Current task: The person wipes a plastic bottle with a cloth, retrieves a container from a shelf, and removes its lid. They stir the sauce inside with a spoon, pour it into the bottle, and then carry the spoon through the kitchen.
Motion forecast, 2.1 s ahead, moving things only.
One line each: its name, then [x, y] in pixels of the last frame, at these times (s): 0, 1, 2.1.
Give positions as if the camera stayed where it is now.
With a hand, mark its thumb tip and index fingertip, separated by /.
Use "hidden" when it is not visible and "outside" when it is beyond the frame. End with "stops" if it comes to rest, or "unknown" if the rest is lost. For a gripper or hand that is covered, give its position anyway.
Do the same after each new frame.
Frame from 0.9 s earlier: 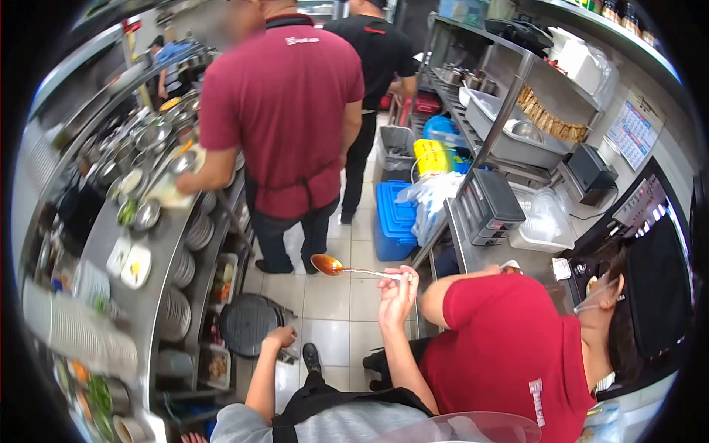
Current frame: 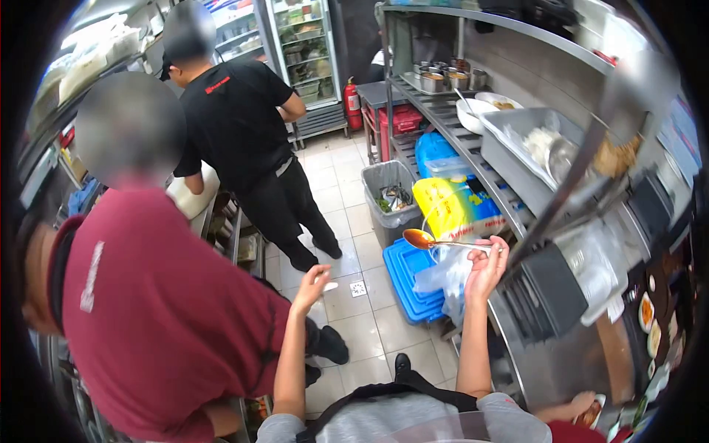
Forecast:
sauce-coated metal spoon: [445, 243] [386, 113] [350, 69]
small white tissue: [330, 287] [326, 101] [304, 83]
left hand: [327, 273]/[330, 266] [327, 94]/[321, 87] [304, 79]/[304, 79]
right hand: [499, 244]/[494, 238] [407, 109]/[407, 109] [363, 64]/[363, 65]

